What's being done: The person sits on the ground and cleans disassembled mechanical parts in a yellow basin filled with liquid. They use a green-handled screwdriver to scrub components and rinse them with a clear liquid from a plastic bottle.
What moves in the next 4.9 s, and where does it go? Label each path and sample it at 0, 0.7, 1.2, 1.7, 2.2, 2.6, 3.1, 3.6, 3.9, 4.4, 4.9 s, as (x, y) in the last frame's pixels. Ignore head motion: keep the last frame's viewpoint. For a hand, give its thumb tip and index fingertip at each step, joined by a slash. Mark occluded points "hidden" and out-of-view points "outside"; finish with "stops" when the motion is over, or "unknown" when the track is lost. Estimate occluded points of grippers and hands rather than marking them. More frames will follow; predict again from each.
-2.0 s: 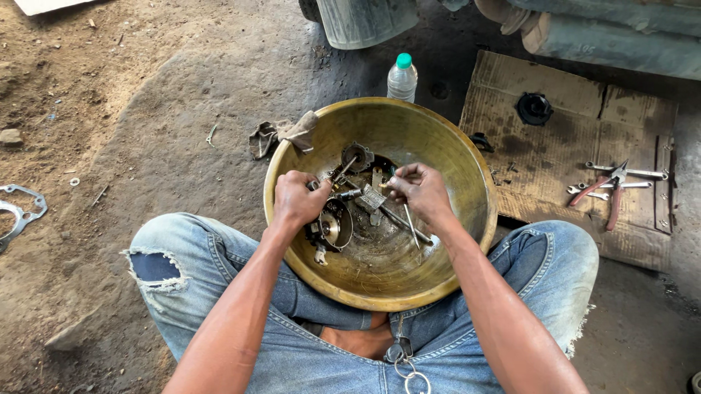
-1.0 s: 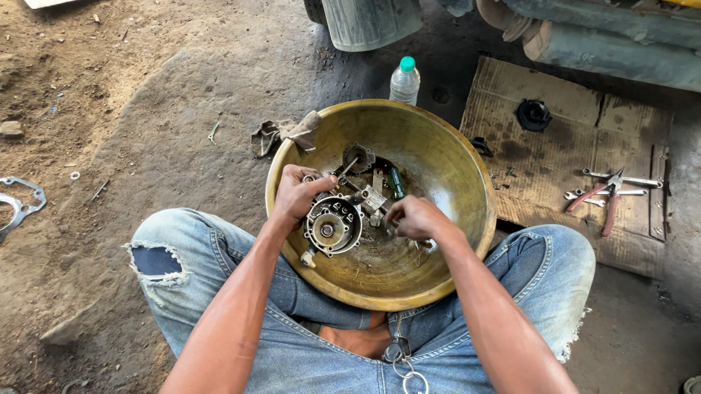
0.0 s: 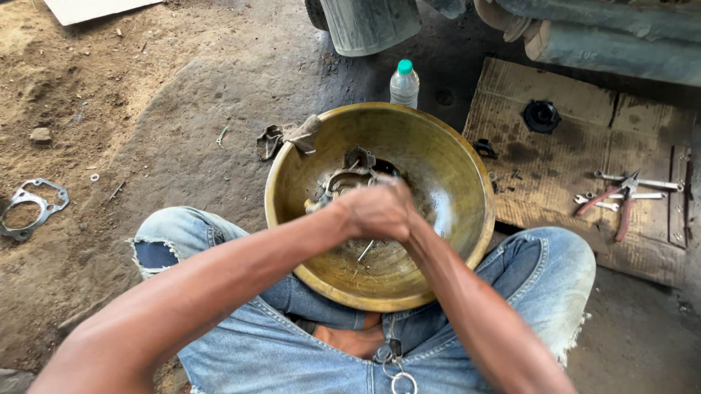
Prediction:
round metal engine housing: (350, 184) (372, 187) (326, 182) (320, 178) (315, 180) (309, 171) (320, 192) (344, 225) stops
green-handled screwdriver: (370, 159) (370, 159) (370, 159) (370, 159) (370, 159) (370, 159) (370, 159) (370, 159) (370, 159) (384, 175) (383, 204)
left hand: (392, 207)/(373, 213) (358, 219)/(361, 168) (321, 175)/(320, 172) (315, 169)/(316, 164) (310, 168)/(305, 163) (302, 161)/(301, 154) (317, 176)/(315, 172) (337, 218)/(332, 204) (355, 179)/(360, 175) (336, 178)/(349, 173) (327, 173)/(334, 168)
right hand: (383, 174)/(372, 177) (389, 170)/(381, 181) (419, 133)/(412, 142) (382, 196)/(383, 196) (393, 210)/(388, 218) (357, 223)/(350, 229) (360, 214)/(363, 213) (397, 174)/(397, 175) (371, 176)/(371, 178) (391, 185)/(398, 171) (412, 190)/(404, 176)

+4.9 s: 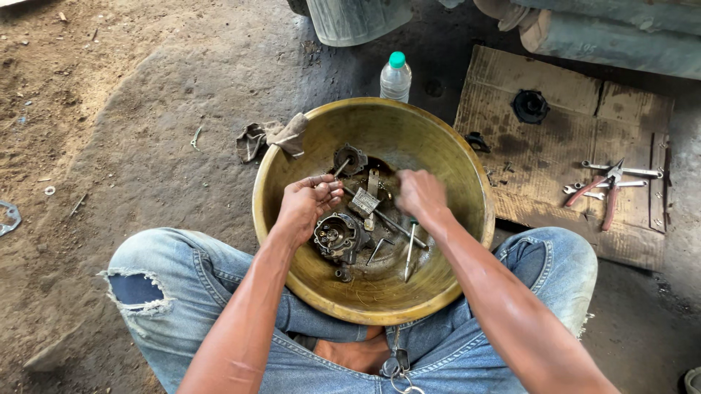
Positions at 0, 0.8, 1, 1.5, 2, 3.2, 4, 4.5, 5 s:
handful of small bolts and nuts: (326, 194) (311, 194) (304, 197) (302, 194) (304, 196) (303, 196) (302, 190) stops
dark metal cover plate: (350, 161) (350, 161) (350, 161) (350, 161) (353, 167) (417, 205) stops
left hand: (324, 184)/(331, 178) (299, 167)/(313, 180) (291, 170)/(306, 183) (289, 166)/(303, 179) (294, 169)/(305, 183) (290, 166)/(307, 178) (274, 161)/(307, 164) (283, 161)/(313, 169) (289, 167)/(309, 165)
right hand: (414, 196)/(404, 182) (359, 178)/(355, 169) (348, 189)/(343, 171) (355, 202)/(351, 201) (356, 173)/(348, 162) (331, 181)/(333, 175) (332, 187)/(333, 183) (344, 163)/(339, 161) (341, 173)/(338, 168)

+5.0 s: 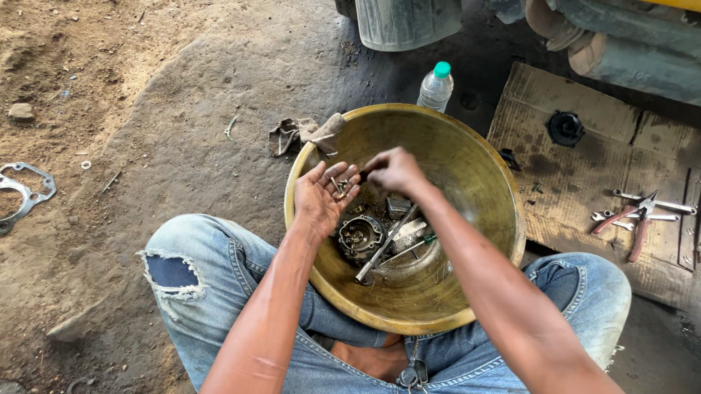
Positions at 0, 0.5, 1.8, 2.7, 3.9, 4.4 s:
handful of small bolts and nuts: (338, 188) (334, 183) (336, 189) (346, 195) (354, 195) (340, 192)
left hand: (323, 164)/(343, 165) (319, 173)/(338, 155) (324, 171)/(339, 163) (335, 172)/(358, 171) (351, 180)/(363, 168) (340, 179)/(345, 165)
right hand: (371, 175)/(368, 170) (344, 187)/(347, 188) (360, 191)/(366, 188) (420, 180)/(426, 180) (415, 206)/(418, 191) (431, 197)/(423, 175)

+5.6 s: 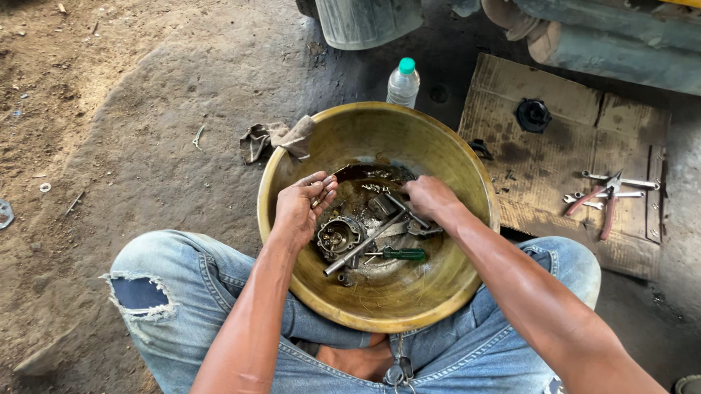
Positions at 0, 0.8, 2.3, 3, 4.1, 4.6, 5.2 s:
small ribbed metal cup: (382, 206) (382, 206) (382, 206) hidden (385, 183) (353, 174) (334, 159)
handful of small bolts and nuts: (319, 196) (320, 199) (316, 197) (313, 198) (316, 199) (317, 198) (333, 195)
left hand: (317, 184)/(323, 174) (318, 187)/(325, 178) (312, 178)/(322, 180) (301, 174)/(318, 180) (304, 177)/(322, 183) (306, 176)/(326, 178) (331, 169)/(342, 166)
right hand: (414, 198)/(406, 196) (417, 186)/(408, 174) (379, 190)/(380, 177) (363, 179)/(362, 178) (379, 188)/(385, 181) (364, 180)/(363, 170) (328, 180)/(323, 164)

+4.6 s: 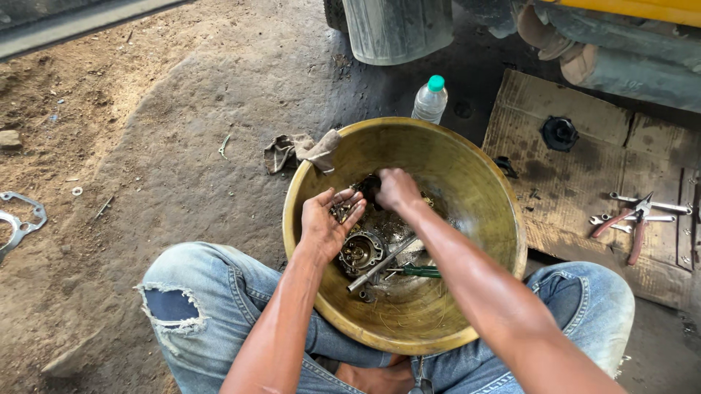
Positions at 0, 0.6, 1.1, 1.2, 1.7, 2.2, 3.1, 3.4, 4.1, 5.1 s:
small ribbed metal cup: (373, 187) (364, 177) (360, 172) (376, 161) (379, 161) (381, 162) (409, 161) (366, 177) (381, 184) (441, 203)
handful of small bolts and nuts: (340, 212) (355, 210) (354, 212) (355, 207) (342, 209) (346, 209) (338, 211) (338, 207) (367, 218) (360, 201)
left hand: (329, 190)/(349, 192) (354, 183)/(365, 181) (352, 180)/(360, 187) (351, 179)/(362, 190) (341, 178)/(361, 169) (340, 174)/(361, 174) (329, 173)/(336, 200) (328, 176)/(340, 191) (362, 192)/(375, 193) (357, 166)/(375, 164)
right hand: (384, 194)/(383, 183) (357, 198)/(352, 182) (356, 187)/(351, 175) (366, 177)/(366, 163) (370, 192)/(373, 186) (371, 186)/(369, 170) (410, 172)/(411, 153) (368, 186)/(373, 174) (374, 200)/(369, 188) (367, 187)/(364, 168)

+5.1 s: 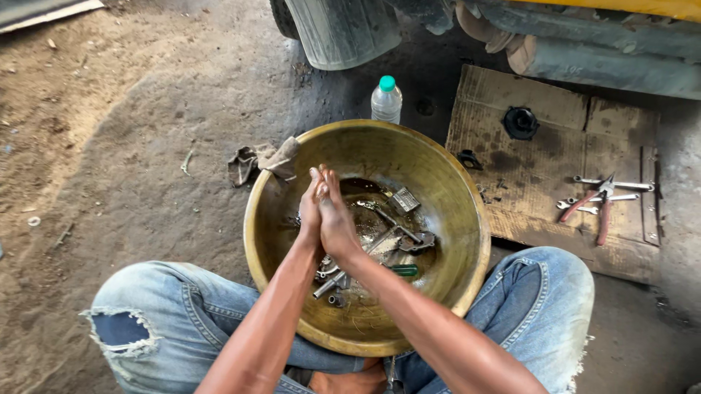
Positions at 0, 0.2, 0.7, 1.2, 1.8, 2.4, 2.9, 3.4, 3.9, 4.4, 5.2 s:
handful of small bolts and nuts: (322, 208) (330, 212) (335, 211) (325, 222) (324, 222) (329, 213) (333, 223) (327, 221) (326, 218) stops
left hand: (315, 174)/(336, 170) (316, 177)/(338, 172) (319, 184)/(341, 174) (332, 192)/(343, 176) (327, 191)/(347, 179) (312, 183)/(341, 170) (324, 189)/(352, 189) (340, 193)/(343, 203) (344, 193)/(349, 212) (342, 193)/(345, 211) (347, 202)/(344, 217)
right hand: (326, 194)/(323, 175) (325, 187)/(322, 178) (343, 167)/(340, 162) (327, 193)/(338, 170) (323, 196)/(329, 175) (356, 198)/(355, 182) (337, 220)/(335, 204) (359, 208)/(354, 200) (356, 208)/(350, 197) (361, 207)/(355, 197) (370, 204)/(375, 187)

